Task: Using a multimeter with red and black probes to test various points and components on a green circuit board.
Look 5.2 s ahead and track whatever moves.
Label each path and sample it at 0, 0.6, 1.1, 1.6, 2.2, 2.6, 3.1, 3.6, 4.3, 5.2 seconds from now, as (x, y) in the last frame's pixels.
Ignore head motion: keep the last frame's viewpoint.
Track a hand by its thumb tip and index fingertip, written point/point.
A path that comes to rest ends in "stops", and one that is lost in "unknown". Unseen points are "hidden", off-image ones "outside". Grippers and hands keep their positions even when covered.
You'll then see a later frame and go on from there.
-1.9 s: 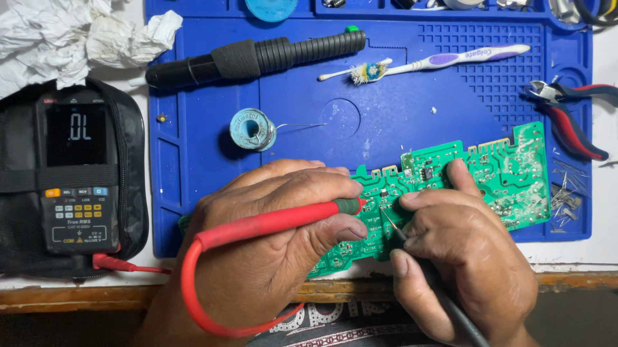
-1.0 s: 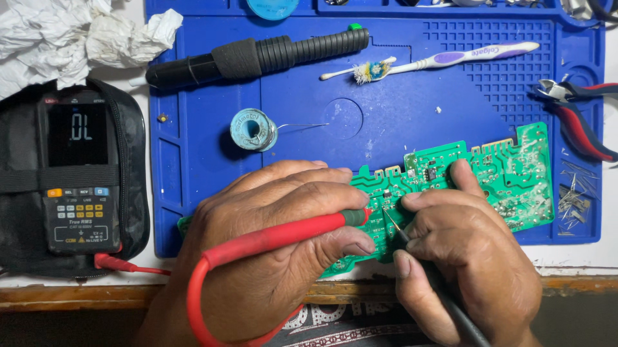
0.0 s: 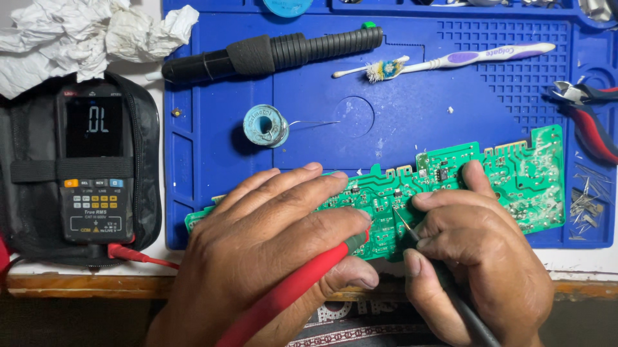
red multimeter probe: (311, 273) (309, 273) (308, 272) (309, 272) (309, 272) (308, 272) (304, 270) (287, 252) (272, 257) (273, 282)
black multimeter probe: (450, 286) (450, 287) (448, 287) (448, 286) (448, 286) (448, 285) (448, 285) (446, 282) (444, 274) (444, 276)
left hand: (374, 284)/(358, 224) (371, 283)/(358, 224) (367, 281)/(357, 222) (370, 278)/(357, 221) (368, 279)/(355, 223) (369, 277)/(357, 222) (370, 266)/(350, 219) (353, 251)/(337, 196) (330, 253)/(317, 198) (329, 286)/(309, 226)

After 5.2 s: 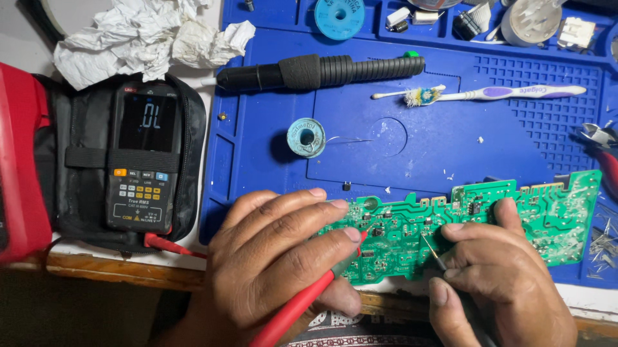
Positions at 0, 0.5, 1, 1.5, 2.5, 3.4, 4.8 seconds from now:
red multimeter probe: (315, 290) (311, 285) (300, 284) (294, 287) (287, 289) (287, 291) (283, 284)
black multimeter probe: (467, 302) (468, 303) (468, 303) (470, 302) (468, 288) (468, 292) (472, 310)
left hand: (368, 300)/(351, 240) (367, 299)/(350, 238) (349, 296)/(342, 236) (343, 294)/(339, 241) (344, 278)/(336, 238) stops

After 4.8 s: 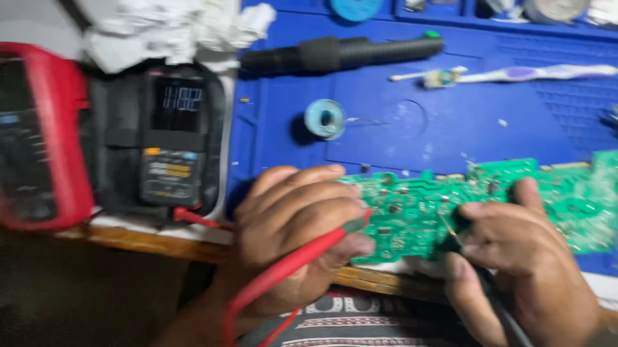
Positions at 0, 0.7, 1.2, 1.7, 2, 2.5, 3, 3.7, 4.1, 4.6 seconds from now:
red multimeter probe: (307, 253) (304, 245) (299, 237) (304, 239) (310, 245) (341, 268) (376, 282) (381, 281) (371, 285) (374, 281)
black multimeter probe: (491, 289) (498, 301) (501, 312) (501, 299) (498, 294) (499, 294) (494, 293) (490, 296) (484, 266) (493, 268)
left hand: (370, 244)/(361, 211) (370, 245)/(361, 211) (366, 239)/(363, 209) (365, 237)/(360, 203) (367, 238)/(362, 207) (393, 261)/(377, 226) (430, 290)/(416, 229) (431, 276)/(422, 224) (421, 273)/(408, 224) (428, 266)/(417, 222)
right hand: (458, 267)/(476, 252) (456, 246)/(472, 251) (460, 251)/(478, 258) (459, 252)/(474, 253) (461, 257)/(473, 255) (459, 258)/(471, 256) (457, 262)/(468, 257) (457, 270)/(462, 260) (459, 259)/(472, 253) (467, 253)/(483, 247)

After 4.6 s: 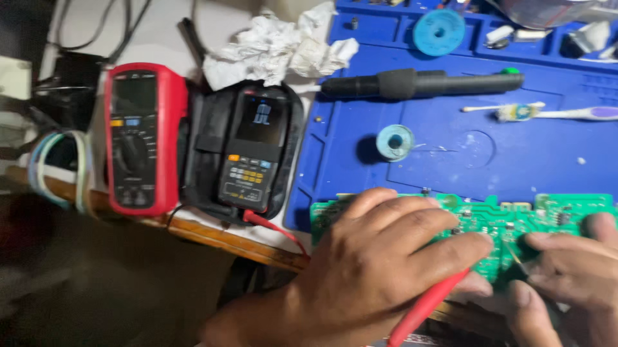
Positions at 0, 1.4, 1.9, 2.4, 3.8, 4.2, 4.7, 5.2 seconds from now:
red multimeter probe: (435, 297) (418, 281) (415, 289) (429, 298) (417, 295) (433, 296) (422, 308) (449, 322)
black multimeter probe: (551, 305) (552, 328) (549, 330) (541, 290) (553, 327) (547, 302) (555, 325) (567, 338)
left hand: (493, 288)/(481, 244) (472, 284)/(459, 242) (476, 284)/(463, 244) (477, 296)/(466, 253) (483, 288)/(475, 251) (487, 290)/(477, 252) (494, 294)/(485, 256) (488, 307)/(492, 275)
right hand: (522, 286)/(542, 281) (510, 293)/(526, 287) (512, 298)/(521, 290) (522, 282)/(531, 277) (515, 286)/(530, 288) (517, 287)/(539, 275) (519, 295)/(541, 286) (515, 291)/(537, 290)

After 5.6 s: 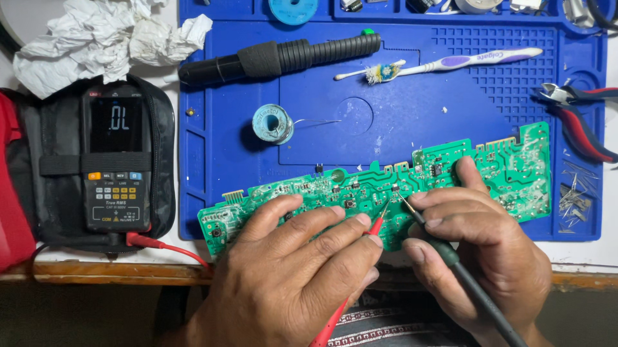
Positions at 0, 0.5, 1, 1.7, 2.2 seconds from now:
red multimeter probe: (348, 289) (348, 284) (350, 280) (351, 274) (359, 273)
black multimeter probe: (460, 270) (460, 268) (463, 269) (505, 273) (479, 268)
right hand: (413, 242)/(435, 227) (414, 246)/(437, 227) (422, 245)/(444, 228) (465, 257)/(488, 239) (440, 263)/(453, 230)

